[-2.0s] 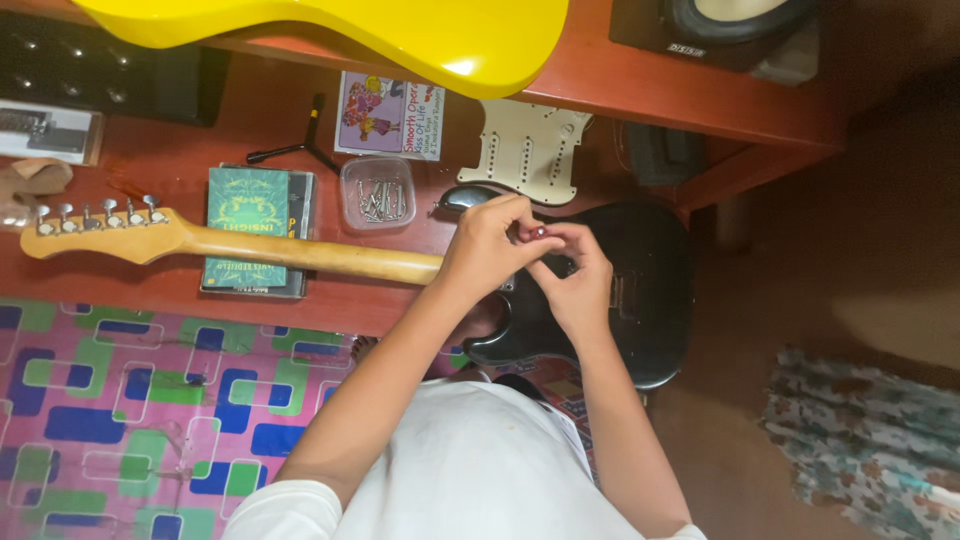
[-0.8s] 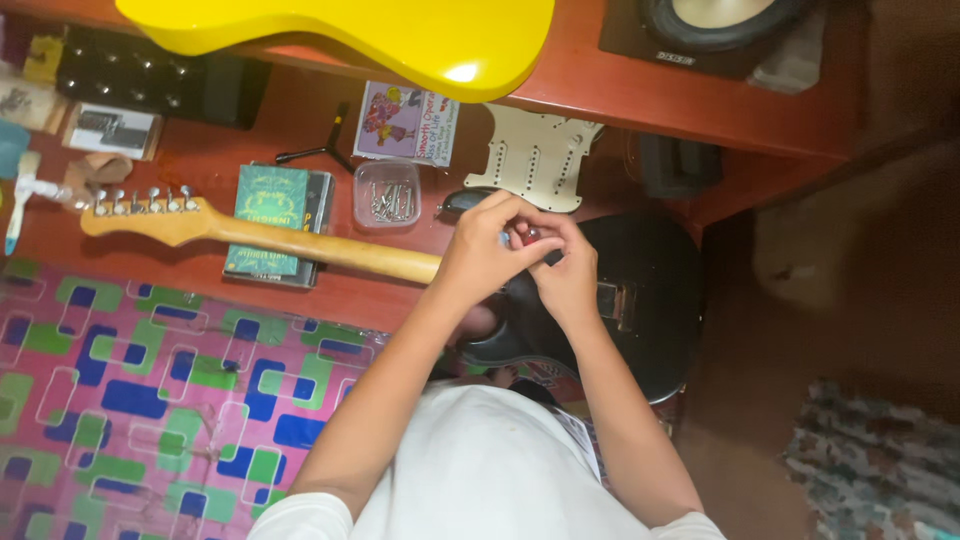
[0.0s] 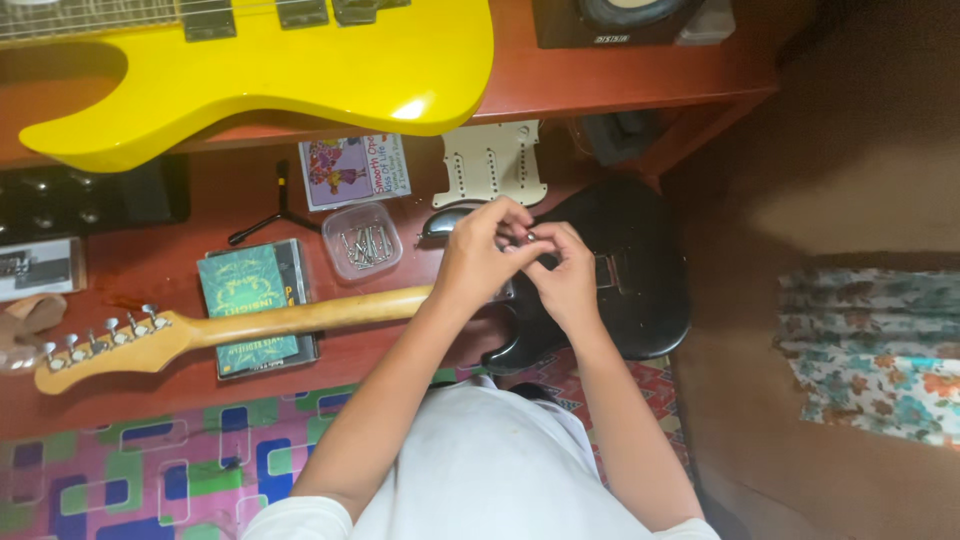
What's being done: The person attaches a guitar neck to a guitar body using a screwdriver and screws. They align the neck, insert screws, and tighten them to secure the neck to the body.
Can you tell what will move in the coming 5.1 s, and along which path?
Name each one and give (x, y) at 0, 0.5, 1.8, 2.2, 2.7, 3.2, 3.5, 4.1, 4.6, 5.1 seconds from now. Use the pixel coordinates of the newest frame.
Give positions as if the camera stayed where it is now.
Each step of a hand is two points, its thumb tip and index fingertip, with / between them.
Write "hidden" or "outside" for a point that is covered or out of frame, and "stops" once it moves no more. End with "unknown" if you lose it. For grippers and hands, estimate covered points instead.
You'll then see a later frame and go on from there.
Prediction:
left hand: (543, 249)/(530, 224) (546, 247)/(536, 226) (549, 241)/(544, 209) (554, 238)/(551, 212) (556, 234)/(549, 223) (495, 242)/(500, 236) (508, 278)/(511, 268) (512, 278)/(509, 271) (510, 282)/(506, 269) (527, 249)/(536, 239)
right hand: (513, 254)/(525, 239) (508, 252)/(522, 232) (527, 240)/(528, 220) (523, 243)/(527, 226) (529, 246)/(527, 216) (533, 241)/(530, 211) (547, 242)/(535, 248) (552, 213)/(551, 226) (547, 229)/(514, 231) (541, 243)/(523, 202)

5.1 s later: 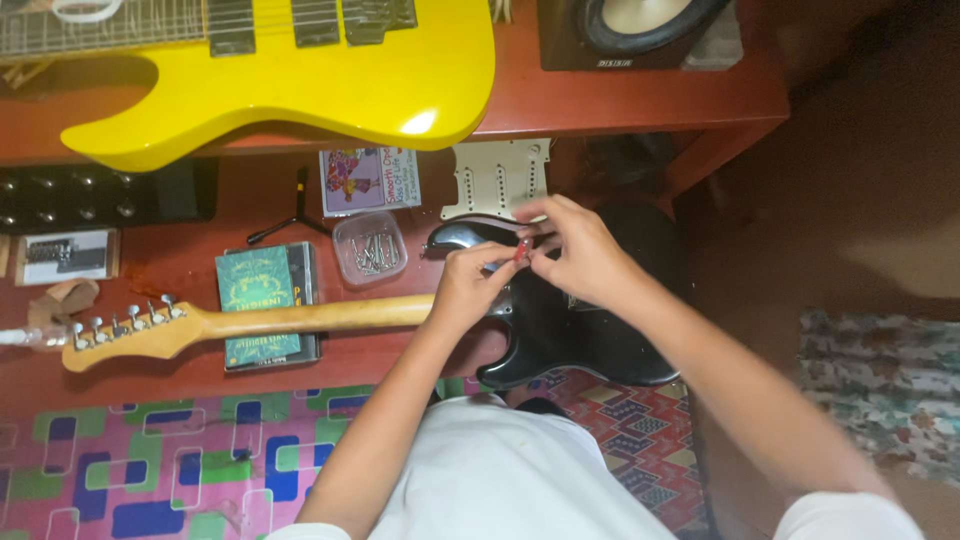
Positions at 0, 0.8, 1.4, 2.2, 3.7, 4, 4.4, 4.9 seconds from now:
red-handled screwdriver: (522, 255) (523, 242) (519, 240) (524, 243) (352, 270) (251, 289) (338, 263) (517, 309)
silver neck screw: hidden hidden hidden hidden (487, 282) (372, 262) hidden hidden
left hand: (520, 264)/(529, 255) (527, 243)/(534, 226) (534, 249)/(531, 228) (539, 250)/(537, 230) (377, 263)/(352, 274) (276, 284)/(255, 295) (353, 265)/(334, 262) (462, 327)/(466, 298)
right hand: (531, 259)/(514, 218) (506, 259)/(521, 231) (506, 261)/(521, 234) (521, 259)/(523, 221) (490, 268)/(484, 255) (375, 261)/(378, 253) (372, 297)/(350, 261) (516, 291)/(501, 308)

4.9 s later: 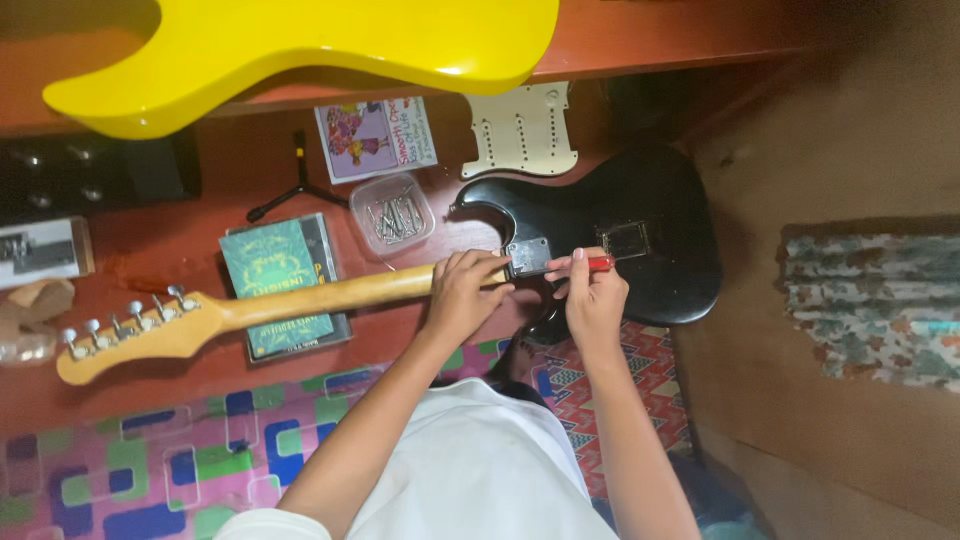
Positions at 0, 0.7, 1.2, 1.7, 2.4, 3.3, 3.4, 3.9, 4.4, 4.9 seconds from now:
red-handled screwdriver: (582, 266) (568, 267) (567, 266) (560, 256) (552, 243) (525, 249) (532, 250) (534, 254) (535, 251) (558, 247)
left hand: (509, 290)/(510, 260) (517, 284)/(512, 248) (517, 283)/(512, 248) (568, 264)/(585, 240) (564, 248)/(563, 230) (553, 247)/(543, 236) (559, 247)/(548, 239) (555, 259)/(556, 230) (560, 244)/(544, 245) (574, 258)/(567, 229)
right hand: (582, 247)/(563, 266) (564, 250)/(548, 270) (560, 248)/(548, 267) (544, 251)/(531, 258) (546, 258)/(550, 260) (530, 262)/(526, 248) (528, 258)/(535, 252) (536, 261)/(538, 262) (539, 263)/(538, 265) (568, 263)/(564, 254)

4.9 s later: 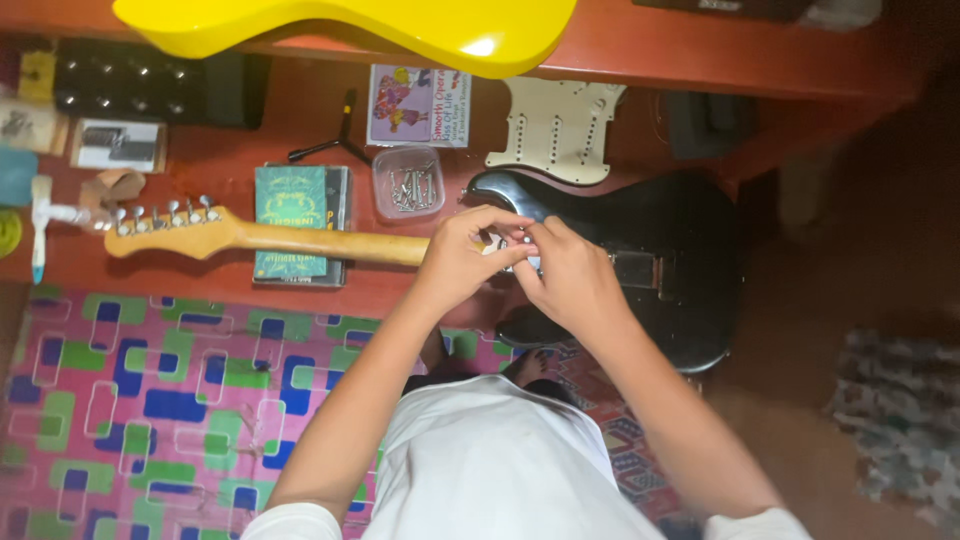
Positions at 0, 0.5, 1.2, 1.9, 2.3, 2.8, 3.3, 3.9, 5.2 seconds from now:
red-handled screwdriver: (522, 240) (530, 256) (511, 247) (498, 259) (499, 263) (517, 232) (526, 232) (520, 233) (497, 239)
left hand: (535, 255)/(533, 224) (479, 252)/(489, 246) (511, 265)/(514, 270) (506, 271)/(518, 259) (503, 270)/(518, 266) (509, 245)/(526, 244) (508, 249)/(532, 236) (522, 238)/(529, 224) (515, 240)/(498, 226)
right hand: (528, 258)/(528, 248) (538, 254)/(555, 269) (520, 227)/(561, 263) (515, 260)/(531, 251) (531, 259)/(522, 253) (506, 230)/(515, 226) (518, 234)/(520, 218) (511, 243)/(525, 233) (497, 252)/(501, 224)

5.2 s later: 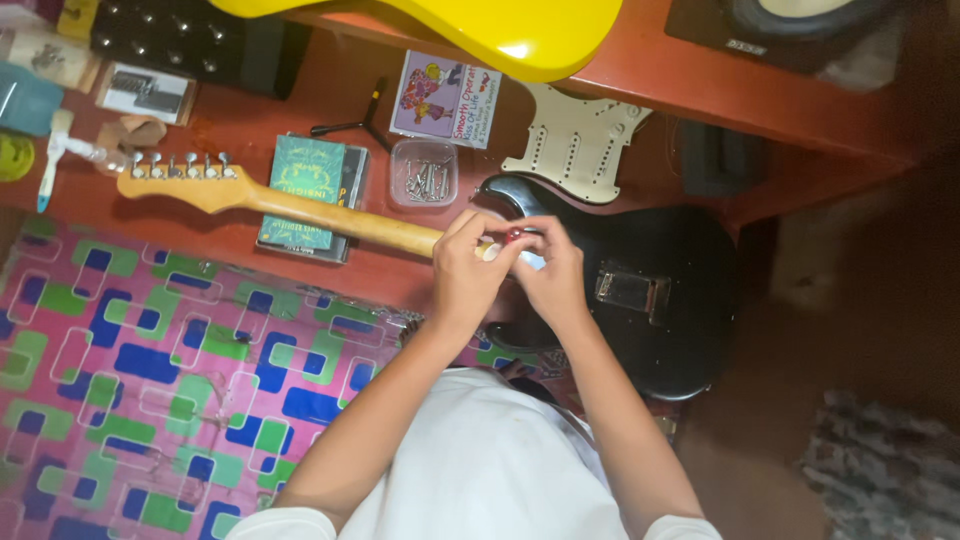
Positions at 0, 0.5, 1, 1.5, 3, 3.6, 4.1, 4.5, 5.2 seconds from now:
left hand: (528, 240)/(514, 224) (528, 242)/(512, 240) (525, 245)/(533, 223) (527, 258)/(534, 231) (506, 243)/(529, 226) (518, 245)/(532, 231) (532, 250)/(528, 216) (535, 247)/(513, 236) (538, 250)/(516, 238)
right hand: (507, 251)/(515, 224) (517, 253)/(509, 245) (520, 248)/(516, 239) (518, 256)/(512, 264) (519, 248)/(517, 240) (519, 255)/(514, 233) (521, 251)/(520, 232) (522, 260)/(513, 251) (515, 251)/(522, 223)

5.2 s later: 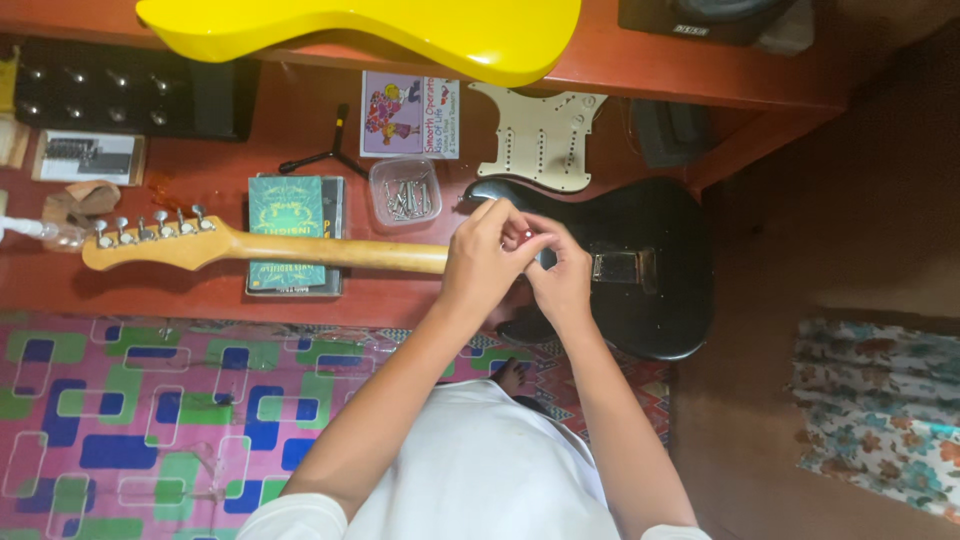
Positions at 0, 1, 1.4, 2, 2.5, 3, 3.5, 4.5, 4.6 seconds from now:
left hand: (546, 240)/(523, 232) (535, 243)/(546, 228) (541, 252)/(544, 228) (535, 246)/(526, 229) (554, 239)/(541, 229) (529, 233)/(544, 211) (534, 239)/(548, 219) (549, 233)/(540, 219) (558, 233)/(532, 224)
right hand: (518, 247)/(520, 218) (524, 256)/(524, 245) (531, 252)/(540, 224) (512, 253)/(517, 232) (524, 250)/(530, 236) (518, 246)/(527, 226) (532, 249)/(536, 234) stops

